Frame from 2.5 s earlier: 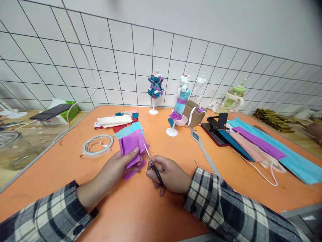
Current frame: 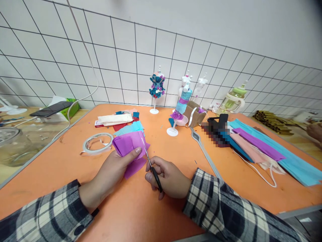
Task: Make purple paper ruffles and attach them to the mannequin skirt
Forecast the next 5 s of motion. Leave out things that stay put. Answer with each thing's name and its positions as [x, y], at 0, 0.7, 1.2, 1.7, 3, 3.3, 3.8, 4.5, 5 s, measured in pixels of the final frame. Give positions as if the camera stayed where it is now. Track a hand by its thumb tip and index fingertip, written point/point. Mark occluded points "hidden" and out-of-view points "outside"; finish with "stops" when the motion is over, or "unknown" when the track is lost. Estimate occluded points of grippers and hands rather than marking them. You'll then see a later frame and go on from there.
left hand: [143, 147]/[146, 142] [143, 148]/[146, 144] [143, 149]/[146, 144] [143, 149]/[146, 145] [141, 145]/[144, 145] [141, 146]/[146, 147] [142, 148]/[141, 154] [142, 147]/[143, 147] [140, 145]/[140, 151]

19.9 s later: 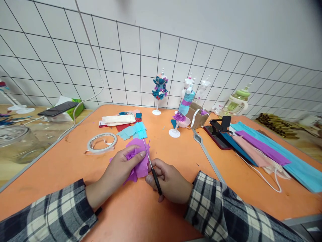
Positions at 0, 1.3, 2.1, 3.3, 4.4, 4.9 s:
left hand: [148, 152]/[145, 157] [149, 152]/[143, 157] [148, 153]/[144, 157] [146, 153]/[144, 158] [149, 160]/[145, 167] [148, 155]/[144, 160]
right hand: [141, 183]/[148, 176] [142, 182]/[147, 177] [141, 185]/[147, 177] [144, 183]/[145, 176] [144, 182]/[146, 177] [145, 179]/[146, 166]

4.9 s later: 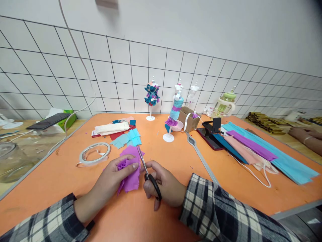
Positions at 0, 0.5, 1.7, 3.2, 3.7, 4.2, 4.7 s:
purple crepe paper piece: [130, 169] hidden [124, 153] [127, 157] [128, 158] [131, 157] [131, 157]
black-handled scissors: [147, 175] [158, 159] [151, 171] [147, 176] stops
right hand: [138, 187]/[140, 173] [143, 172]/[149, 163] [142, 179]/[147, 181] [140, 191]/[145, 187] stops

